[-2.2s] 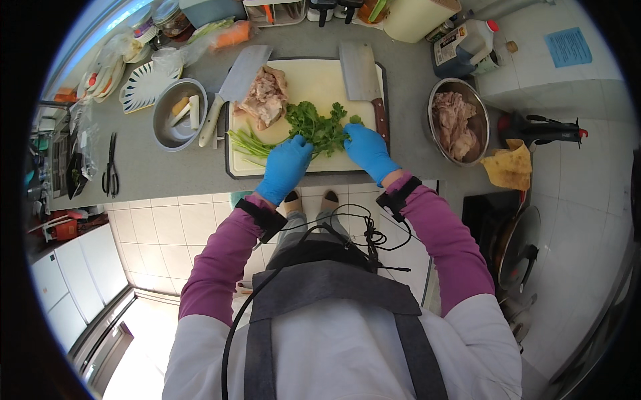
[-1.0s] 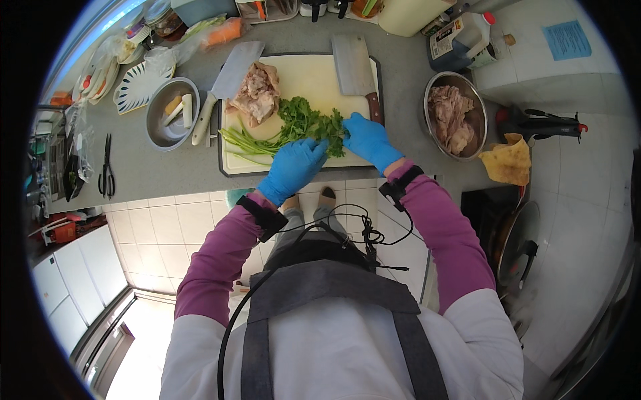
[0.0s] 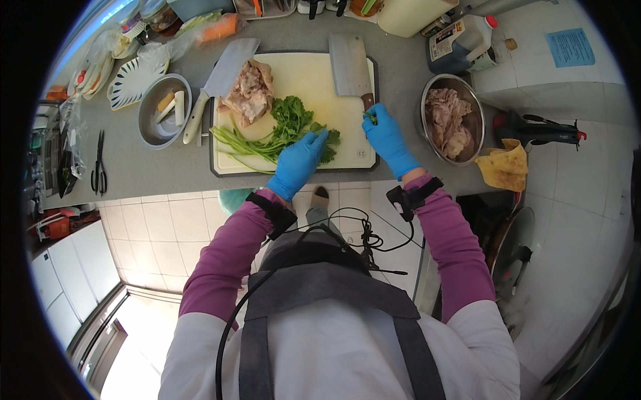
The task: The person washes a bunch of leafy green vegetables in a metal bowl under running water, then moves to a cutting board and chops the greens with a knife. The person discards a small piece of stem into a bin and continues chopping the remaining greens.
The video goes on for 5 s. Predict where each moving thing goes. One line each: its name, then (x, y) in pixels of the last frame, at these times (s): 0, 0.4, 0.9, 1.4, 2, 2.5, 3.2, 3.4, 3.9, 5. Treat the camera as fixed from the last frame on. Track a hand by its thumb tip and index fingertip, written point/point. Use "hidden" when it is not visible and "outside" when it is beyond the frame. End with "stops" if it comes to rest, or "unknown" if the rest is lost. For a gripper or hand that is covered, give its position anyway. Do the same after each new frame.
bunch of leafy greens: (283, 133) (284, 133) (287, 130) (283, 132) (296, 137) (302, 138) (306, 136) (302, 137) (305, 142) (297, 139)
small clump of leaf scraps: (371, 117) (341, 136) (334, 131) (344, 145) (335, 115) (333, 114) (331, 112) (338, 109) (356, 102) (345, 133)
left hand: (321, 150)/(320, 141) (316, 159)/(310, 152) (311, 148)/(307, 142) (315, 155)/(307, 141) (296, 147)/(289, 131) (298, 136)/(291, 132) (297, 143)/(305, 131) (294, 146)/(305, 129) (296, 146)/(302, 129) (293, 173)/(297, 159)
right hand: (363, 119)/(368, 113) (337, 141)/(339, 134) (333, 137)/(332, 128) (342, 147)/(342, 138) (330, 117)/(327, 112) (316, 121)/(322, 115) (330, 118)/(329, 109) (327, 126)/(326, 117) (346, 107)/(350, 104) (350, 137)/(347, 127)

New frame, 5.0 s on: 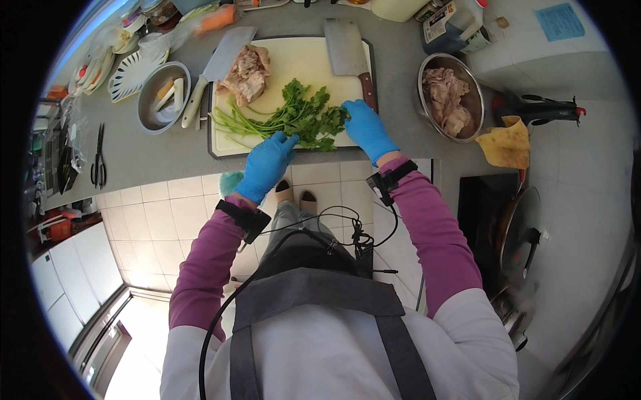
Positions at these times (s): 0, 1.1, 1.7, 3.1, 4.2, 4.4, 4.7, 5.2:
small clump of leaf scraps: (344, 114) (272, 187) (260, 172) (255, 180) (239, 179) (235, 177) (244, 183) (244, 183)
left hand: (291, 153)/(296, 138) (200, 226)/(197, 215) (186, 247)/(183, 238) (224, 213)/(219, 193) (219, 197)/(219, 195) (222, 204)/(222, 202) (223, 217)/(225, 211) (177, 187)/(179, 174)
right hand: (349, 118)/(346, 108) (249, 196)/(245, 200) (232, 191)/(226, 182) (217, 176)/(213, 186) (225, 174)/(236, 183) (223, 173)/(233, 182) (217, 180)/(227, 185) (218, 202)/(212, 191)

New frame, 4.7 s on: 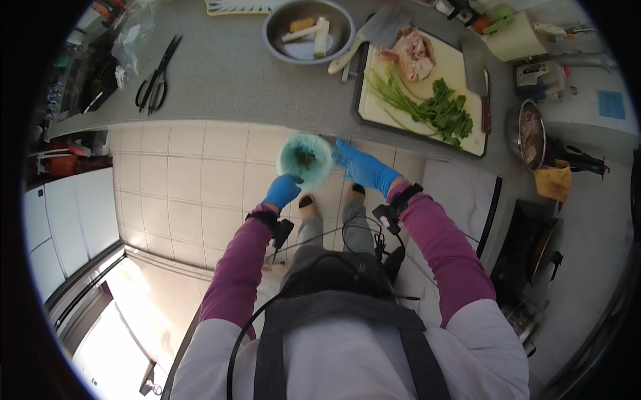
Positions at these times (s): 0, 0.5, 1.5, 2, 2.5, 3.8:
left hand: (300, 187)/(301, 181) (285, 134)/(287, 121) (333, 90)/(332, 79) (332, 80)/(333, 70) (330, 84)/(331, 77) (234, 23)/(227, 11)
right hand: (341, 141)/(331, 151) (373, 162)/(354, 149) (479, 127)/(472, 127) (480, 129)/(475, 129) (479, 134)/(474, 133) (489, 133)/(488, 134)

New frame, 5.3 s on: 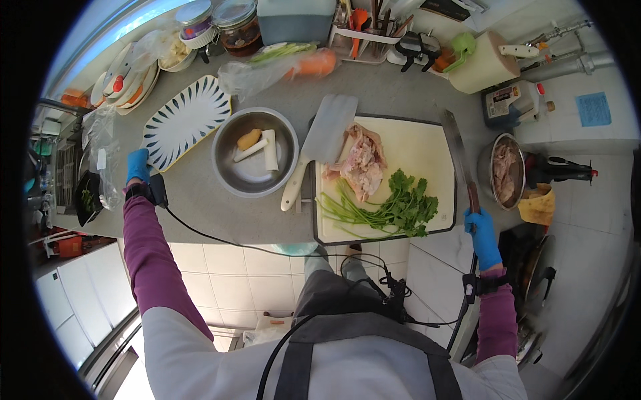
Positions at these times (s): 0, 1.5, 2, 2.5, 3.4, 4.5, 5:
cleaver with brown wooden handle: (460, 157) (466, 162) (459, 161) (474, 166) (502, 194) (509, 194) (487, 180)
white oblong plate with blue stripes: (186, 122) (266, 303) (265, 313) (275, 230) (426, 102) (400, 93) (390, 90)
left hand: (146, 152)/(149, 151) (218, 315)/(216, 304) (203, 328)/(202, 310) (164, 254)/(164, 214) (383, 92)/(386, 89) (356, 77)/(354, 71) (344, 77)/(344, 70)
right hand: (470, 217)/(467, 213) (477, 209)/(471, 205) (473, 206)/(475, 201) (477, 211)/(479, 210) (483, 246)/(485, 243) (477, 242)/(478, 244) (466, 232)/(468, 231)

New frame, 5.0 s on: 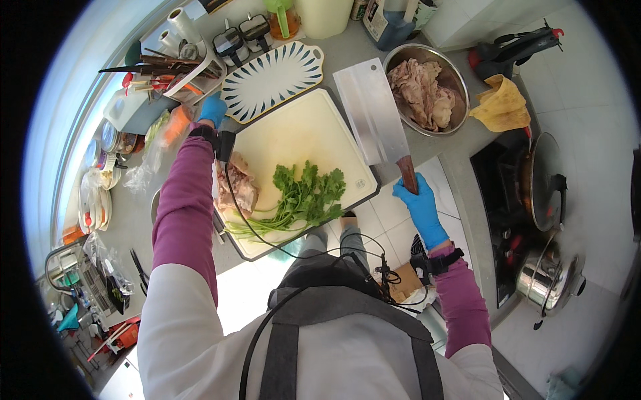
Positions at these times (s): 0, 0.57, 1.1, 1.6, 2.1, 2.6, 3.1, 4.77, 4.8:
bunch of leafy greens: (298, 199) (298, 199) (298, 199) (298, 199) (298, 199) (298, 199) (293, 197) (314, 161) (314, 161)
cleaver with brown wooden handle: (377, 121) (358, 107) (338, 100) (341, 98) (339, 100) (337, 103) (379, 96) (296, 185) (297, 184)
left hand: (223, 103)/(224, 94) (176, 140)/(182, 125) (188, 233)/(191, 225) (228, 229)/(230, 239) (227, 231)/(228, 237) (253, 236)/(244, 229) (284, 223)/(276, 206) (277, 209)/(275, 207) (275, 207)/(273, 206)
right hand: (397, 187)/(401, 184) (377, 164)/(376, 154) (364, 148)/(365, 144) (366, 150)/(365, 142) (363, 151)/(364, 144) (363, 152)/(364, 146) (391, 168)/(392, 162) (338, 212)/(352, 203) (342, 213)/(355, 205)

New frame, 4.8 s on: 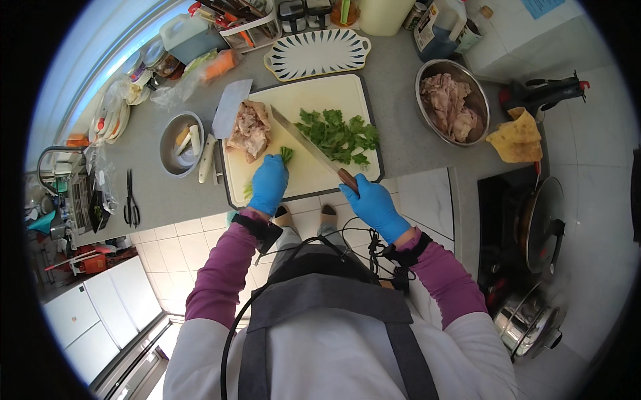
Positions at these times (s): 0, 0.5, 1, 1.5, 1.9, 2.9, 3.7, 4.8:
bunch of leafy greens: (332, 136) (332, 136) (349, 145) (344, 152) (344, 152) (348, 148) (344, 141) (337, 131)
cleaver with brown wooden handle: (309, 147) (378, 121) (387, 133) (375, 125) (379, 125) (356, 162) (328, 135) (370, 133)
left hand: (280, 167)/(279, 166) (329, 154)/(304, 135) (337, 164)/(334, 156) (287, 173)/(277, 153) (294, 161)/(294, 155) (328, 164)/(328, 161) (323, 163)/(320, 157) (326, 139)/(327, 132)
right hand: (343, 187)/(358, 185) (397, 186)/(404, 186) (399, 198)/(405, 200) (389, 191)/(396, 193) (399, 188)/(407, 190) (386, 212)/(400, 211) (357, 178)/(371, 178) (389, 182)/(402, 187)

